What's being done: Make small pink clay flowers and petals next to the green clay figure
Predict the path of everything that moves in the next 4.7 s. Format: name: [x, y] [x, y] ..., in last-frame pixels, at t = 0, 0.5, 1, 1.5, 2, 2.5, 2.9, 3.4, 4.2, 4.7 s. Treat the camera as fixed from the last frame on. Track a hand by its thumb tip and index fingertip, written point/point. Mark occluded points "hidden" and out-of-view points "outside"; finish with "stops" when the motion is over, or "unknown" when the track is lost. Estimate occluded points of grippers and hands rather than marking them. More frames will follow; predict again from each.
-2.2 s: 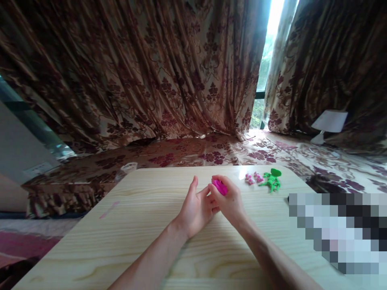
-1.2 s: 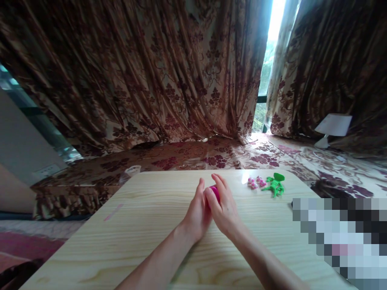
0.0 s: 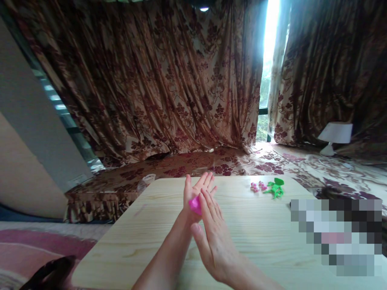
bright pink clay lump: [195, 205] [212, 198] [197, 204] [211, 209] [215, 202] [215, 199] [213, 201] [213, 204] [217, 197] [216, 196]
left hand: [200, 179]/[216, 175] [199, 185]/[218, 180] [194, 189]/[215, 184] [209, 201]/[221, 206] [211, 202]/[218, 203] [215, 206]/[217, 200] [214, 205]/[215, 196] [215, 205]/[217, 199] [215, 202]/[218, 202] [203, 209]/[214, 194]
right hand: [208, 193]/[209, 176] [211, 191]/[213, 177] [201, 200]/[202, 180] [221, 199]/[215, 190] [220, 199]/[217, 197] [220, 195]/[219, 197] [222, 199]/[217, 187] [219, 201]/[217, 204] [221, 199]/[221, 183] [222, 197]/[219, 190]

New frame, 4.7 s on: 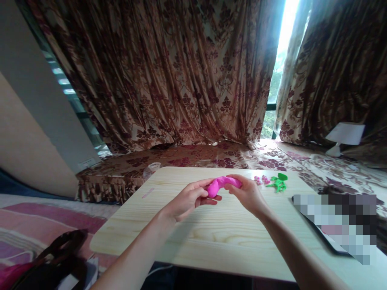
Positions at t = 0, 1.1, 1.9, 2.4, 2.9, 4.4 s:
bright pink clay lump: [222, 184] [221, 188] [215, 183] [213, 175] [222, 188] [219, 181]
left hand: [210, 194]/[220, 181] [220, 192]/[223, 185] [215, 183]/[216, 179] [212, 171]/[220, 178] [226, 192]/[227, 190] [219, 181]/[222, 184]
right hand: [227, 185]/[225, 178] [224, 192]/[220, 187] [228, 176]/[223, 182] [220, 169]/[216, 167] [223, 178]/[223, 182] [224, 181]/[223, 174]

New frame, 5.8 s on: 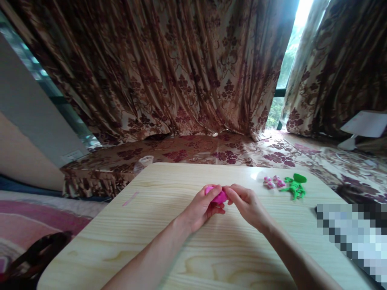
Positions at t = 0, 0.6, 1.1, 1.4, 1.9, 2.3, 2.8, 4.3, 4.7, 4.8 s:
bright pink clay lump: [217, 195] [217, 194] [222, 192] [222, 196] [221, 191] [223, 193] [229, 201] [225, 193] [220, 229] [217, 242]
left hand: [217, 188]/[222, 190] [222, 192]/[226, 191] [223, 193]/[224, 186] [225, 197]/[227, 190] [222, 191]/[223, 189] [224, 196]/[226, 194] [230, 205]/[232, 205] [225, 191]/[223, 195] [221, 235]/[219, 234] [220, 249]/[219, 244]
right hand: [228, 190]/[221, 193] [226, 194]/[222, 192] [229, 192]/[226, 184] [229, 193]/[225, 189] [229, 192]/[225, 195] [229, 191]/[226, 191] [233, 187]/[229, 192] [242, 184]/[235, 187] [275, 238]/[260, 234] [272, 255]/[256, 246]

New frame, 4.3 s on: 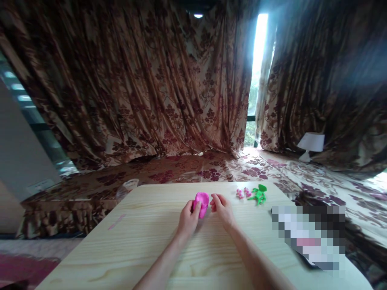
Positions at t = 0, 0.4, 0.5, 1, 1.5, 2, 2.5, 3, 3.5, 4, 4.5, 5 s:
bright pink clay lump: [201, 205] [194, 230] [191, 239] [193, 256] [187, 260] [191, 258] [188, 259] [196, 264] [198, 261] [190, 254] [191, 253] [194, 250]
left hand: [201, 203]/[201, 207] [194, 232]/[194, 236] [192, 242]/[194, 242] [189, 264]/[194, 251] [185, 264]/[190, 247] [186, 262]/[190, 243] [190, 271]/[193, 258] [194, 280]/[196, 265] [194, 279]/[196, 268] [184, 269]/[190, 261] [188, 269]/[191, 266] [187, 270]/[191, 264]
right hand: [214, 196]/[210, 199] [230, 230]/[223, 231] [227, 240]/[220, 239] [195, 258]/[192, 251] [193, 265]/[190, 255] [195, 260]/[194, 253] [199, 261]/[196, 247] [195, 267]/[196, 261] [202, 259]/[199, 250] [190, 271]/[190, 262] [192, 265]/[194, 267] [196, 253]/[196, 246]

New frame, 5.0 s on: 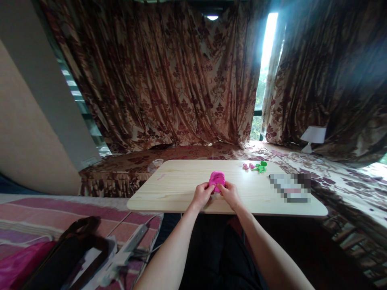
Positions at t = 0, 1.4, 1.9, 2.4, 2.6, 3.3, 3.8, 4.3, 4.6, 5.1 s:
bright pink clay lump: [217, 181] [215, 186] [215, 192] [215, 194] [215, 195] [216, 190] [214, 186] [213, 181] stops
left hand: [215, 185]/[216, 186] [210, 181]/[211, 178] [213, 183]/[214, 180] [213, 183]/[214, 181] [213, 183]/[214, 181] [213, 184]/[214, 182] [213, 185]/[214, 184] [214, 185]/[214, 185] [215, 186]/[215, 184] [214, 183]/[213, 181]

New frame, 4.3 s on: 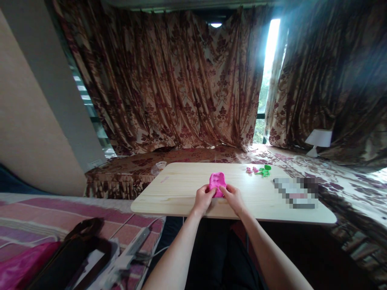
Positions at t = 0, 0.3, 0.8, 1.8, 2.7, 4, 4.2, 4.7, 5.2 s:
left hand: [217, 189]/[217, 188] [219, 190]/[218, 187] [218, 187]/[217, 185] [212, 183]/[212, 181] [213, 184]/[212, 182] [217, 186]/[215, 185] [216, 185]/[215, 185] stops
right hand: [223, 187]/[222, 192] [223, 187]/[224, 192] [221, 188]/[222, 194] [217, 188]/[217, 192] [217, 187]/[216, 190] [217, 188]/[216, 193] [217, 188]/[216, 193] [219, 188]/[217, 189] [219, 183]/[217, 182]

